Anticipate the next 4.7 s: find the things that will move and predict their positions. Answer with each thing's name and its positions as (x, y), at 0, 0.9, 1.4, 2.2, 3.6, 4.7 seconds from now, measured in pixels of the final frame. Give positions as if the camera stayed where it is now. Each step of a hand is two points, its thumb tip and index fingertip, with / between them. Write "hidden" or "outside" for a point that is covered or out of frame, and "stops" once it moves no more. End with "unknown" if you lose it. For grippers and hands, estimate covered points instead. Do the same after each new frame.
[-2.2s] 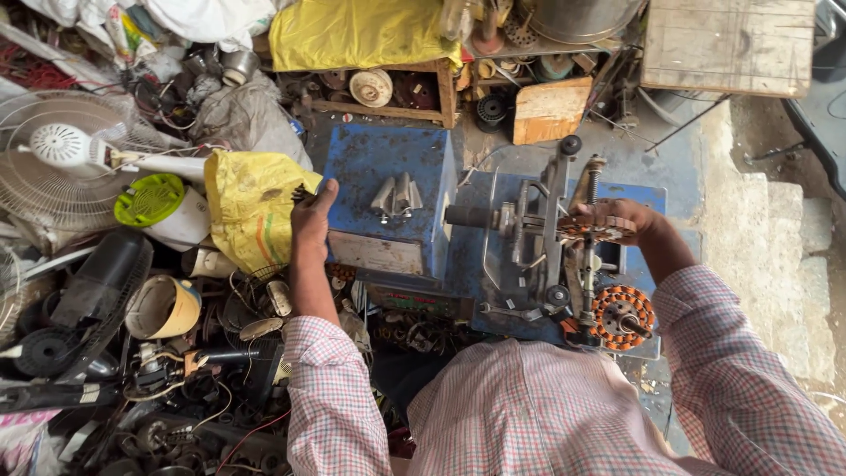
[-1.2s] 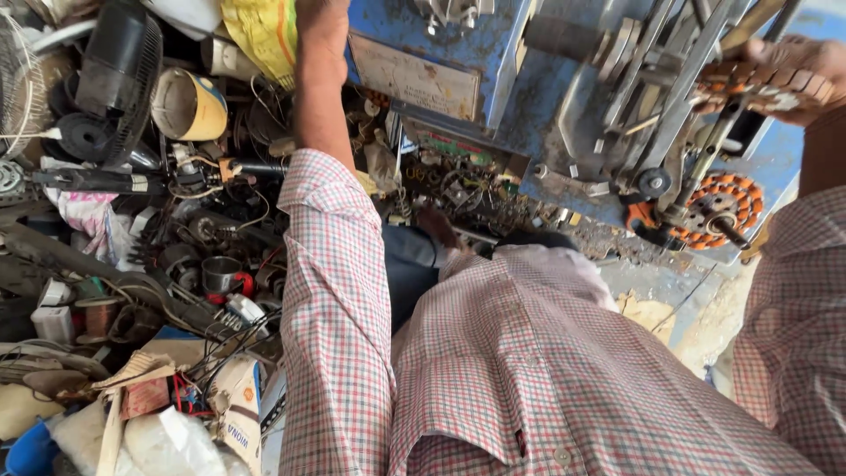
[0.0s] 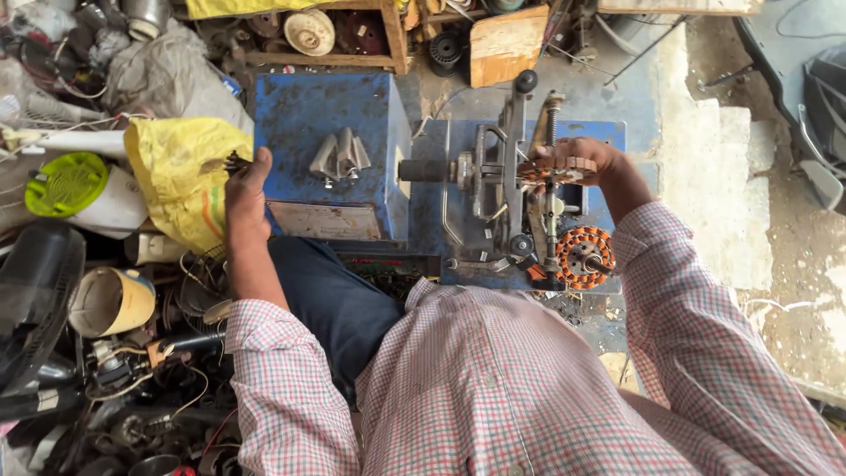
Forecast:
left hand: (263, 153)/(266, 165) (259, 159)/(261, 162) (261, 160)/(264, 165) (261, 158)/(263, 162) (261, 160)/(260, 162) (236, 178)/(214, 171)
right hand: (570, 181)/(571, 186) (536, 153)/(521, 175) (537, 154)/(523, 177) (535, 151)/(524, 177) (535, 149)/(525, 171) (575, 189)/(572, 188)

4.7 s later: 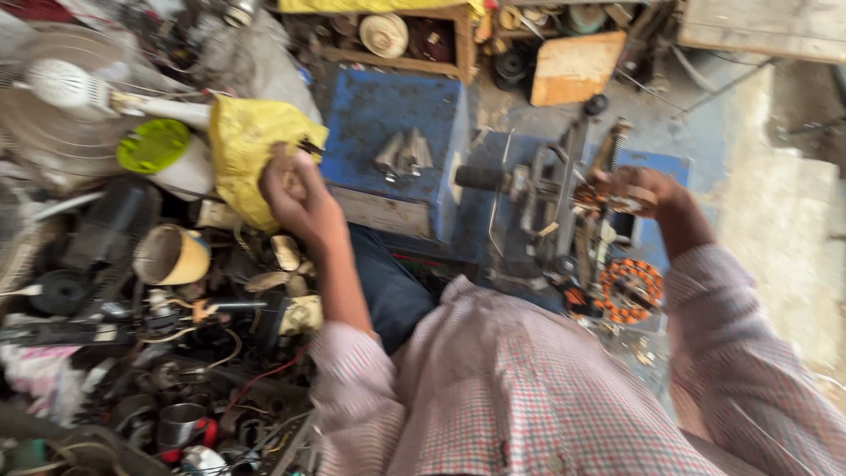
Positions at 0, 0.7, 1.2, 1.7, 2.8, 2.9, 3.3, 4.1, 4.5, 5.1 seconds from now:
right hand: (628, 211)/(625, 210) (615, 230)/(612, 225) unknown

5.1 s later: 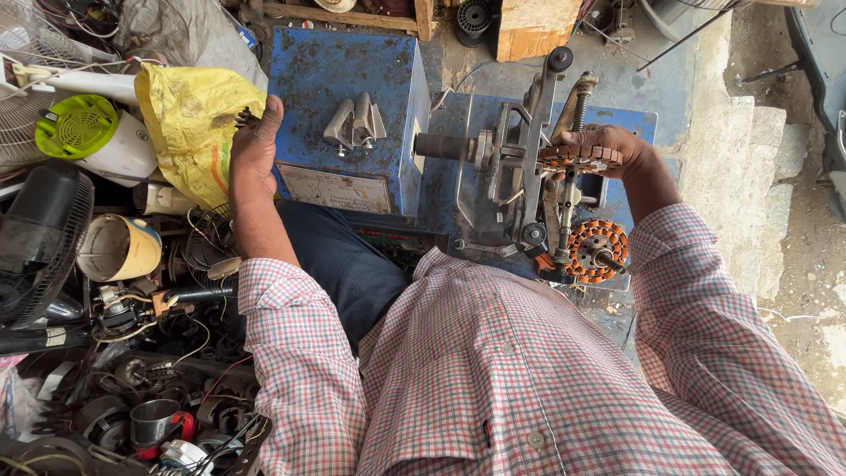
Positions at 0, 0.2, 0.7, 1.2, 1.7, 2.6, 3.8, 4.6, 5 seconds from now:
slotted fan stator with copper winding: (580, 157) (580, 158) (580, 157) (579, 156) (579, 156) (599, 176) (599, 167) stops
left hand: (277, 105)/(264, 114) (276, 104)/(270, 116) (276, 102)/(281, 126) (277, 105)/(264, 117) (274, 103)/(265, 118) (233, 110)/(212, 113) (564, 198)/(558, 199) (583, 146)/(574, 148) (576, 142)/(565, 148)
right hand: (564, 132)/(548, 158) (564, 132)/(548, 158) (565, 133)/(548, 156) (563, 132)/(546, 155) (564, 132)/(547, 157) (563, 200)/(611, 150) (593, 187)/(588, 162) (593, 175)/(617, 134) (586, 177)/(587, 151)

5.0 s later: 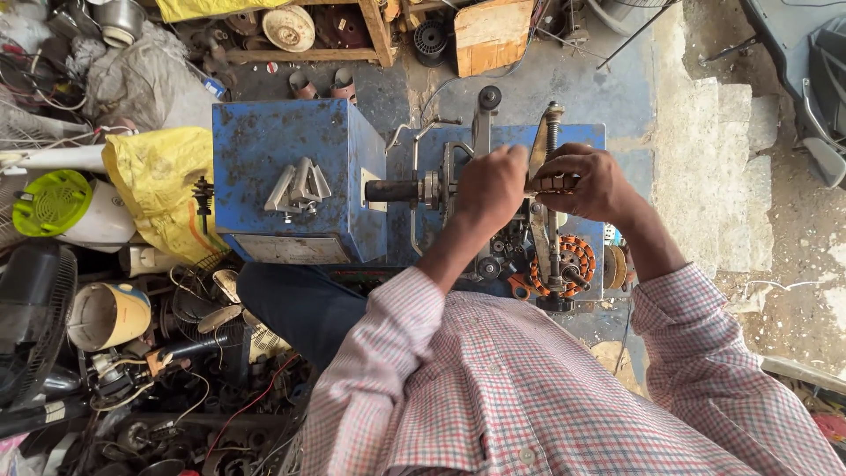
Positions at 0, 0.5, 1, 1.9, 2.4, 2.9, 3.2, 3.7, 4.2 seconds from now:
slotted fan stator with copper winding: (553, 184) (537, 176) (530, 178) (530, 183) (529, 191) (531, 191) (531, 188) (517, 185) (528, 186)
left hand: (528, 165)/(518, 171) (524, 220)/(516, 229) (519, 239)/(514, 241) (518, 244)/(512, 244) (528, 245)/(519, 247) (530, 239)/(524, 248) (445, 201)/(451, 172) (454, 197)/(463, 180) (378, 240)/(369, 219)
right hand: (541, 199)/(538, 174) (534, 191)/(529, 167) (529, 197)/(526, 173) (524, 200)/(521, 176) (539, 197)/(547, 154) (577, 186)/(553, 176) (571, 185)/(547, 179) (556, 181)/(522, 183) (556, 147)/(521, 162)

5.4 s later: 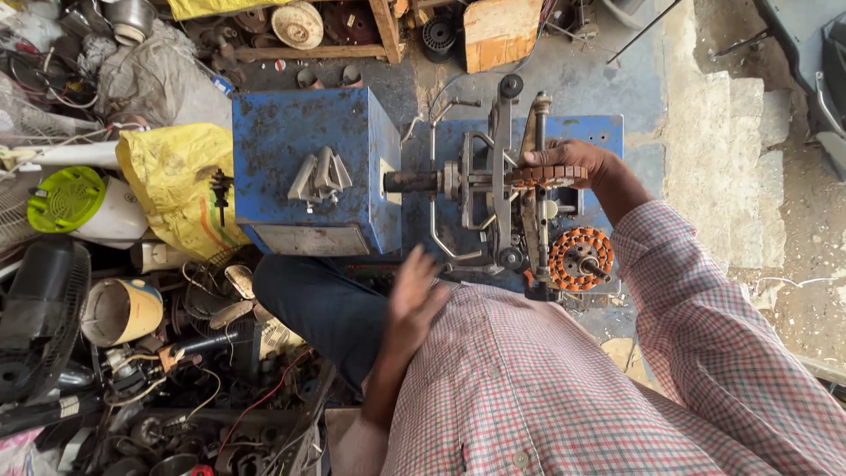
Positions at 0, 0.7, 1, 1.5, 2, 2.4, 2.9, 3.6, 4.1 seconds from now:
left hand: (430, 280)/(421, 247) (417, 273)/(417, 271) (416, 269)/(418, 266) (398, 272)/(394, 266) (249, 156)/(243, 167) (248, 160)/(234, 168) (245, 158)/(230, 166) (240, 159)/(230, 169) (237, 160)/(222, 164)

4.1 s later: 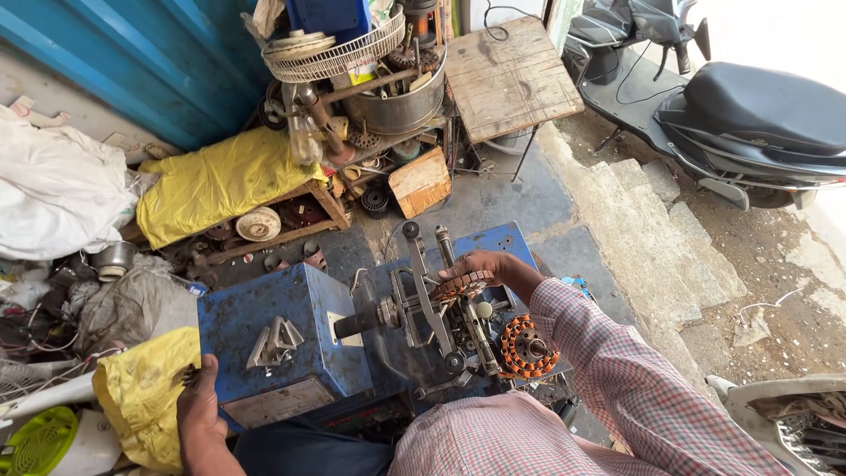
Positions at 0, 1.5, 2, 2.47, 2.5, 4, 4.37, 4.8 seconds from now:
right hand: (441, 273)/(445, 290) (446, 269)/(448, 286) (460, 268)/(442, 279) (448, 269)/(452, 286) stops

